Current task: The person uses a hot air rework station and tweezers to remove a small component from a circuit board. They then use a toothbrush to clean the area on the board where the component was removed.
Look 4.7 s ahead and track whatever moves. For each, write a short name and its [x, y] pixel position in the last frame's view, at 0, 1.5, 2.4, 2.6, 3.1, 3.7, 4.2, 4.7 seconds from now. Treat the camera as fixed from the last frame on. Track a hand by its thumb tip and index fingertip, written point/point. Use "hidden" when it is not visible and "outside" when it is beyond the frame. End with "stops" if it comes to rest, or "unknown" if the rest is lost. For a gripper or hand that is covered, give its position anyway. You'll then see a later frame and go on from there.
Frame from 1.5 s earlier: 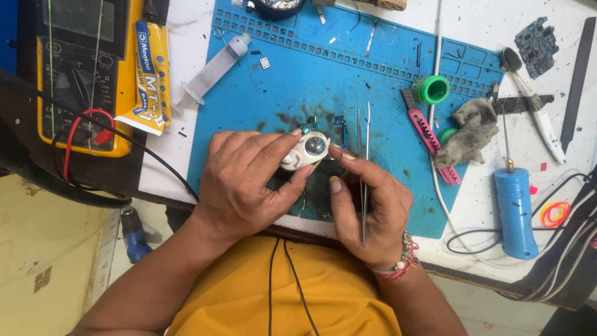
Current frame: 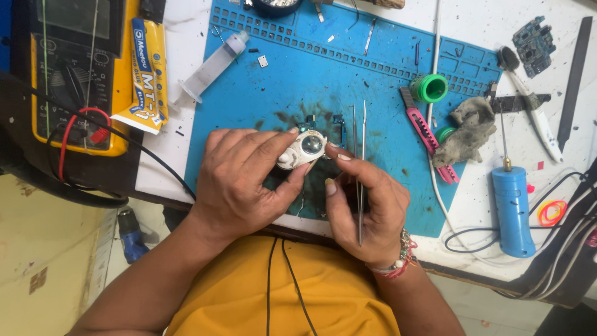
white folding magnifier loupe: [303, 149] [250, 98] stops
metal tweezers: [360, 173] [433, 183] [389, 170] [380, 178] [373, 175] stops
left hand: [306, 166]/[293, 131] [296, 170]/[288, 162] [299, 174]/[289, 154] stops
right hand: [334, 180]/[342, 158] [408, 152]/[403, 152] [362, 159]/[372, 148] [350, 162]/[362, 152] [345, 164]/[357, 151] stops

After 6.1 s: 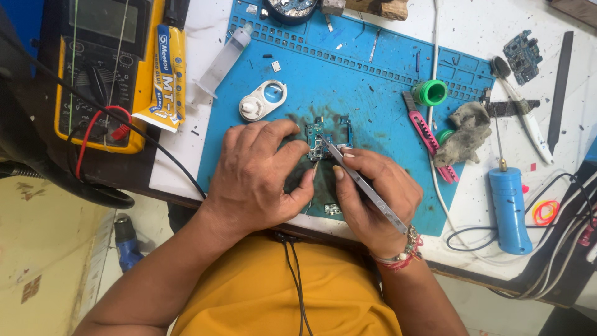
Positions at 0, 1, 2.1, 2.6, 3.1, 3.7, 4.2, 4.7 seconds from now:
metal tweezers: [365, 185] [370, 180] [366, 179] [395, 187] [411, 148] [425, 167] hidden hidden
white toothbrush: [522, 109] [522, 109] [522, 109] [522, 109] [522, 109] [435, 135] [371, 154] [365, 148]
right hand: [339, 166]/[348, 158] [345, 164]/[355, 155] [341, 165]/[352, 156] [380, 173]/[375, 168] [405, 157]/[420, 150] [534, 113]/[547, 111] [379, 167]/[366, 150] [370, 161]/[358, 148]

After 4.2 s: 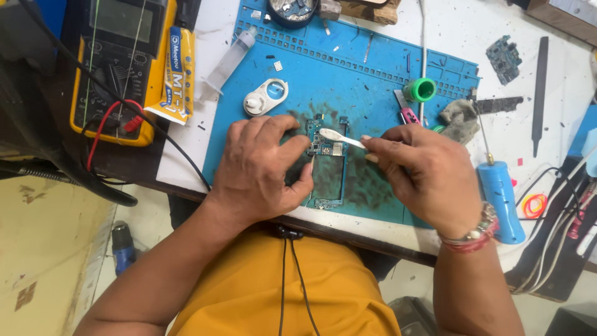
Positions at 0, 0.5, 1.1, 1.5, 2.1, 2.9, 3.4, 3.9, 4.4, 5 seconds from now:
white toothbrush: [368, 147] [363, 142] [345, 136] [343, 115] [363, 113] [366, 142] [363, 146] [364, 142] [374, 135] [374, 140]
blue C-shaped phone circuit board: [327, 148] [327, 148] [327, 148] [327, 148] [326, 148] [315, 154] stops
left hand: [307, 166]/[305, 142] [308, 165]/[306, 142] [311, 165]/[309, 142] [310, 165]/[307, 142] [328, 186]/[315, 138] [315, 174]/[309, 131] stops
right hand: [376, 158]/[364, 142] [368, 153]/[357, 141] [355, 150]/[347, 138] [351, 129]/[346, 112] [364, 120]/[369, 109] [368, 152]/[363, 141] [368, 153]/[362, 145] [368, 145]/[363, 140] [377, 141]/[376, 132] [376, 145]/[374, 140]

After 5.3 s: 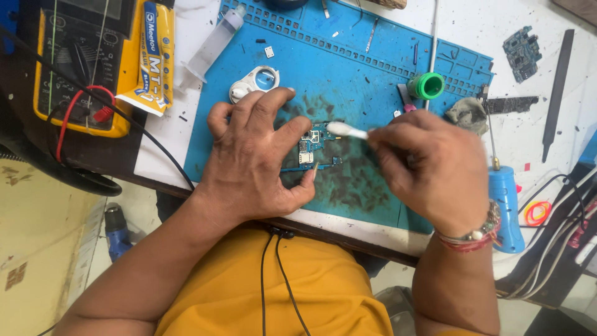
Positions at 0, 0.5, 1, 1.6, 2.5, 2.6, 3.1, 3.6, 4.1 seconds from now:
white toothbrush: [373, 137] [362, 137] [365, 128] [384, 123] [359, 140] [366, 135] [367, 136] [364, 143] [373, 137]
right hand: [376, 145]/[373, 137] [368, 138]/[366, 131] [366, 137]/[363, 128] [379, 133]/[379, 128] [365, 141]/[364, 137] [366, 140]/[366, 138] [370, 142]/[367, 140] [371, 141]/[368, 137] [376, 142]/[375, 135]

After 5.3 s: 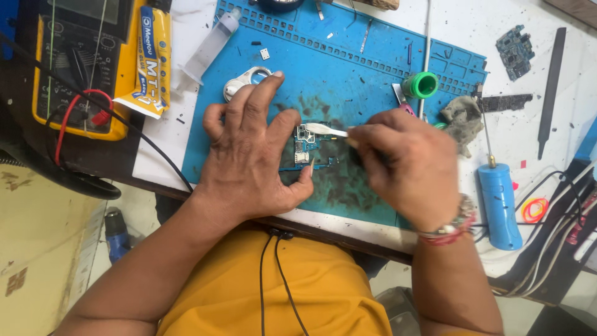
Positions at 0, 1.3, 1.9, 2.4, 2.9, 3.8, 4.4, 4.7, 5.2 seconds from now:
white toothbrush: [354, 136] [342, 117] [366, 131] [352, 137] [365, 145] [369, 116] [370, 120] [371, 121] [366, 118]
right hand: [360, 142]/[352, 135] [347, 127]/[346, 117] [369, 136]/[366, 125] [359, 144]/[351, 135] [365, 150]/[357, 140] [368, 117]/[368, 113] [367, 124]/[368, 113] [370, 123]/[364, 113] [357, 122]/[358, 112]

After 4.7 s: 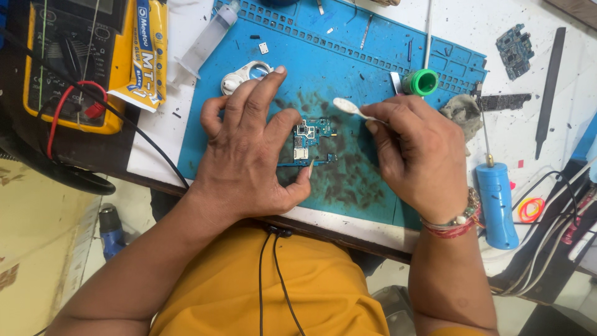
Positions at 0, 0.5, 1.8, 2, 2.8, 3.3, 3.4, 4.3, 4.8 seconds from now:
white toothbrush: [374, 119] [369, 116] [337, 137] [343, 124] [346, 123] [343, 127] [334, 145] [388, 121] [378, 130]
pink utility knife: [411, 114] [411, 114] [411, 114] [408, 127] [410, 128] [410, 128] [410, 128] [415, 114] [414, 112]
crumpled grey rag: [463, 116] [463, 116] [463, 116] [463, 116] [463, 116] [463, 116] [463, 116] [485, 119] [482, 124]
right hand: [372, 121]/[367, 111] [360, 120]/[361, 110] [339, 148]/[326, 133] [343, 140]/[331, 126] [341, 144]/[332, 130] [336, 146]/[331, 138] [337, 153]/[329, 143] [356, 139]/[327, 129] [353, 143]/[326, 135]

